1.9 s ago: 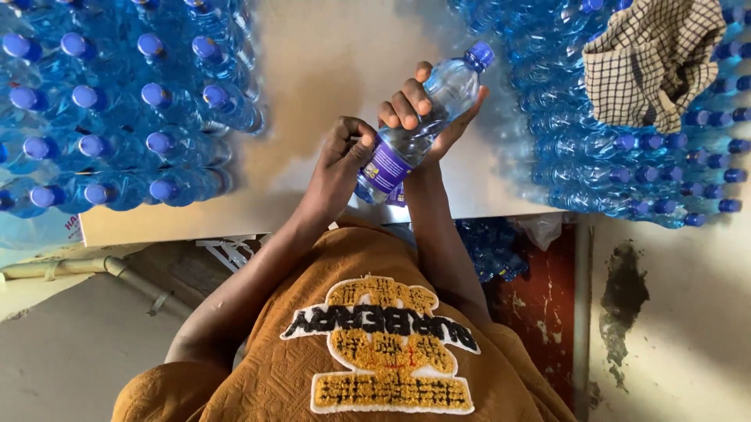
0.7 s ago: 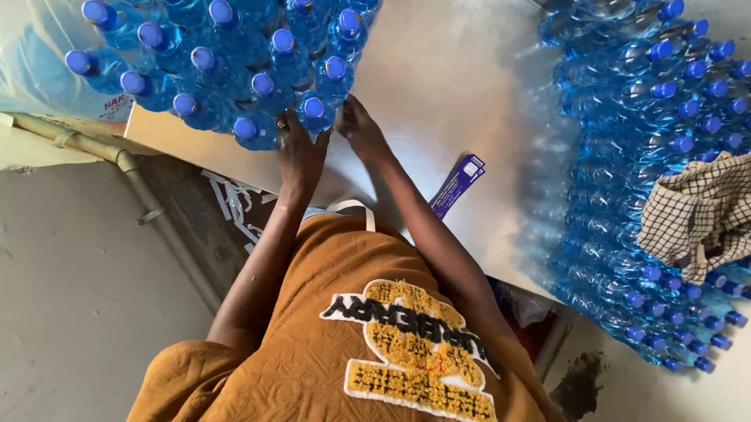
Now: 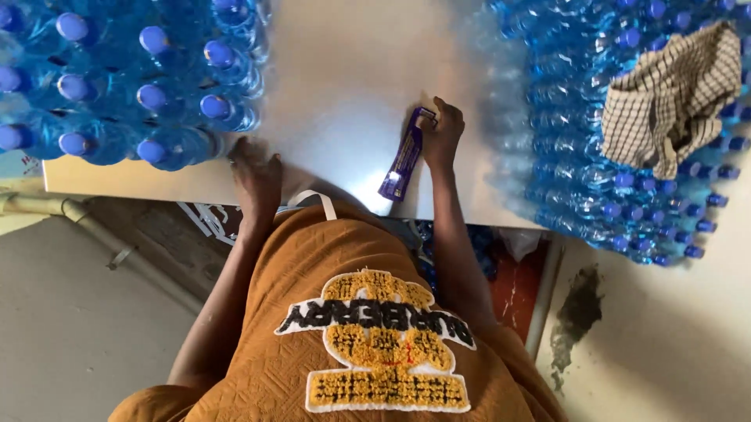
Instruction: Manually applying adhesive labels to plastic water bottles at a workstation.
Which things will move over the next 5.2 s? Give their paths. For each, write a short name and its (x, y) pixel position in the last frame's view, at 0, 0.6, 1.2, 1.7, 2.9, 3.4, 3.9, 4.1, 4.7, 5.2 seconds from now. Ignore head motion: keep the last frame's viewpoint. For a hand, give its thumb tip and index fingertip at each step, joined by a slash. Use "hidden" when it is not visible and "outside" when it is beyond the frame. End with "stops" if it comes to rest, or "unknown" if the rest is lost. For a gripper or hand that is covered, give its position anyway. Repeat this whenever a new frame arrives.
blue-capped plastic water bottle: hidden hidden hidden hidden hidden hidden hidden (425, 33) (379, 73) (379, 73)
purple adhesive label: hidden (411, 145) (440, 149) (396, 73) (515, 105) (538, 116) (482, 167) (486, 136) (398, 104) (388, 94)
white backing paper strip: hidden hidden hidden (416, 111) (364, 108) (327, 167) stops
left hand: (278, 154)/(245, 136) (399, 108)/(398, 94) (458, 138)/(456, 141) (363, 42)/(363, 57) (301, 64)/(299, 74) (437, 82)/(430, 54) unknown
right hand: (424, 115)/(432, 97) (452, 125)/(441, 121) (469, 140)/(464, 134) (426, 134)/(432, 131) (592, 122)/(597, 117) (551, 156)/(539, 152) (498, 175)/(506, 173) (505, 150)/(514, 143) (414, 113)/(425, 101) (411, 112)/(424, 101)

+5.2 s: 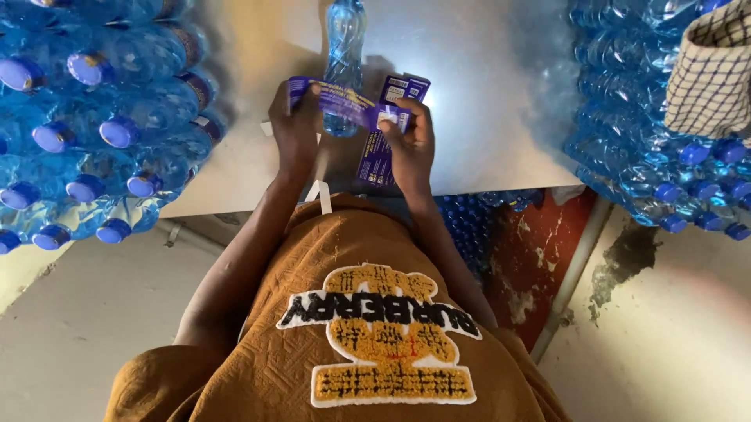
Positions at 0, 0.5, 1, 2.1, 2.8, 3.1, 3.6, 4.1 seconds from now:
blue-capped plastic water bottle: (344, 61) (344, 61) (344, 61) (326, 77) (281, 81) (283, 81) (307, 125) (346, 260)
purple adhesive label: (346, 103) (325, 114) (321, 107) (324, 109) (287, 118) (286, 116) (284, 167) (312, 267)
left hand: (323, 88)/(319, 87) (307, 103)/(302, 106) (294, 95)/(297, 102) (291, 95)/(293, 92) (289, 112)/(290, 115) (267, 105)/(270, 104) (285, 159)/(265, 138) (298, 260)/(282, 221)
right hand: (378, 123)/(397, 99) (370, 117)/(380, 105) (374, 100)/(377, 95) (357, 96)/(359, 94) (299, 106)/(297, 81) (289, 66)/(294, 42) (362, 76)/(291, 55) (457, 159)/(342, 179)

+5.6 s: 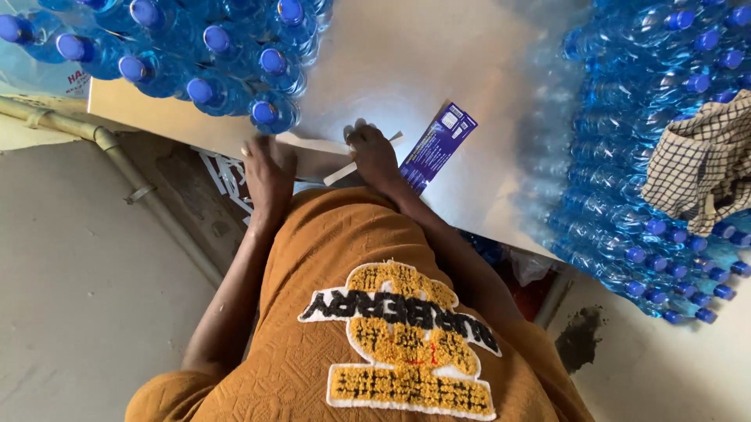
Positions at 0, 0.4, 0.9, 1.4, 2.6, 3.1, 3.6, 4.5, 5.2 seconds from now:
purple adhesive label: hidden hidden hidden hidden (467, 134) (451, 106) (441, 154) (593, 192) (479, 76)
white backing paper strip: (352, 166) (367, 164) (285, 194) hidden hidden hidden hidden hidden hidden
white backing paper strip: hidden hidden hidden hidden hidden (390, 206) (367, 159) stops
left hand: (298, 148)/(271, 131) (360, 181)/(366, 156) (288, 211)/(274, 194) (386, 179)/(385, 159) (454, 122)/(455, 125) (438, 90)/(440, 78) (409, 112)/(401, 117) (608, 63)/(622, 8) (443, 101)/(431, 71)
right hand: (350, 150)/(349, 139) (380, 152)/(382, 135) (461, 126)/(481, 110) (462, 113)/(463, 111) (477, 155)/(486, 143) (440, 184)/(435, 171) (477, 165)/(487, 160) (567, 234)/(554, 222) (502, 111)/(512, 109)

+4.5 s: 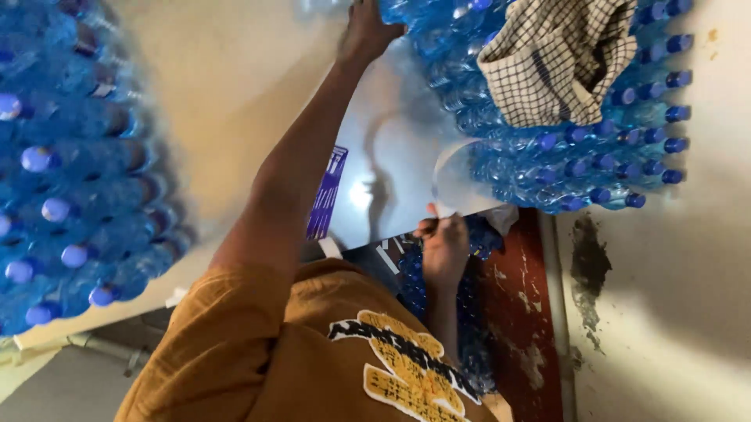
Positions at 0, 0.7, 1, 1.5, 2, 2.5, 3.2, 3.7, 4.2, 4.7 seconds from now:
blue-capped plastic water bottle: hidden (270, 134) (270, 128) (270, 128) (270, 128) (270, 128) (243, 143) (238, 149) (256, 141) (294, 179)
purple adhesive label: (452, 164) (283, 135) (268, 165) (258, 163) (254, 159) (253, 159) (239, 172) (232, 181) (230, 182) (243, 223)
left hand: (406, 32)/outside (288, 160)/(265, 139) (257, 157)/(251, 166) (248, 153)/(241, 162) (248, 151)/(243, 154) (249, 150)/(242, 156) (223, 166)/(229, 167) (217, 169)/(223, 172) (227, 171)/(222, 166) (252, 226)/(236, 194)
right hand: (450, 219)/(441, 208) (321, 152)/(334, 139) (297, 169)/(308, 157) (299, 161)/(301, 162) (302, 150)/(300, 162) (301, 148)/(299, 160) (261, 148)/(259, 151) (240, 178)/(238, 157) (258, 117)/(237, 121) (350, 149)/(269, 150)

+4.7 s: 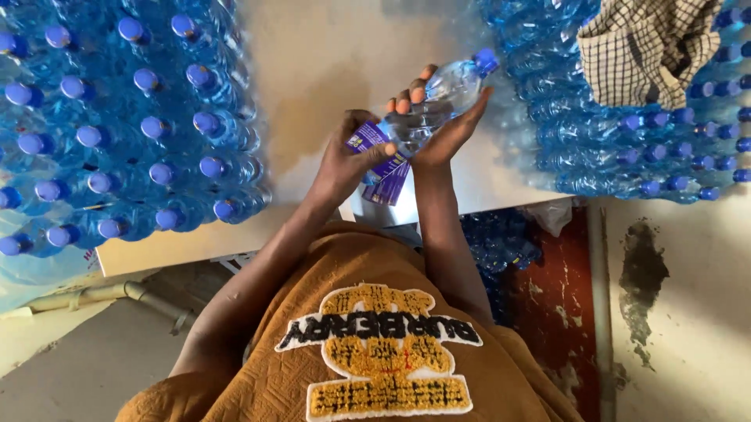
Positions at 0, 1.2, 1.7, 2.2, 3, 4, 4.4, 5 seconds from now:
blue-capped plastic water bottle: (428, 114) (293, 235) (313, 123) (268, 0) outside hidden hidden hidden
purple adhesive label: hidden hidden hidden hidden hidden hidden (400, 151) (431, 158)
stack of purple labels: (390, 178) (390, 178) (390, 178) (390, 178) (390, 178) (389, 158) (393, 178) (405, 167)
left hand: (393, 147)/(370, 126) (302, 255)/(272, 228) (268, 211)/(265, 223) (245, 217)/(242, 208) (280, 178)/(272, 172) (363, 170)/(355, 163) (402, 169)/(392, 148) (445, 140)/(448, 138)
right hand: (487, 88)/(425, 76) (287, 253)/(290, 219) (306, 134)/(322, 126) (264, 10)/(280, 14) (285, 43)/(290, 24) (415, 123)/(416, 119) (399, 122)/(403, 120) (465, 144)/(459, 138)

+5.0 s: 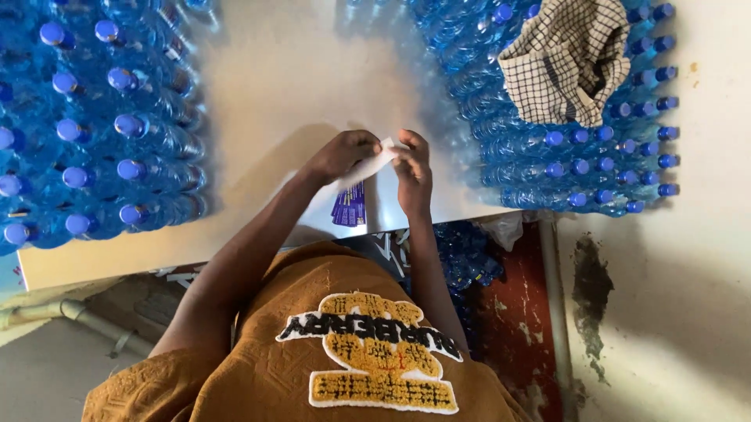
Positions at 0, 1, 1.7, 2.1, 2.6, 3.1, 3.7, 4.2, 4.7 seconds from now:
blue-capped plastic water bottle: hidden hidden hidden hidden (518, 173) (421, 178) (404, 162) stops
purple adhesive label: (366, 166) (261, 128) (319, 196) (533, 234) (538, 250) (490, 198) (405, 190) (393, 186) (386, 182)
white backing paper strip: hidden (344, 241) (300, 255) (335, 235) (343, 235) (349, 235) stops
left hand: (379, 150)/(384, 148) (242, 104)/(243, 106) (323, 198)/(318, 194) (324, 234)/(320, 229) (520, 197)/(521, 163) (442, 186)/(420, 176) (412, 175)/(400, 175) (393, 175)/(382, 178) (393, 170)/(376, 172)
right hand: (396, 153)/(391, 147) (353, 250)/(358, 246) (319, 206)/(324, 198) (576, 270)/(563, 267) (528, 283)/(537, 290) (487, 227)/(505, 226) (425, 211)/(428, 211) (424, 195)/(416, 203) (421, 196)/(413, 203)

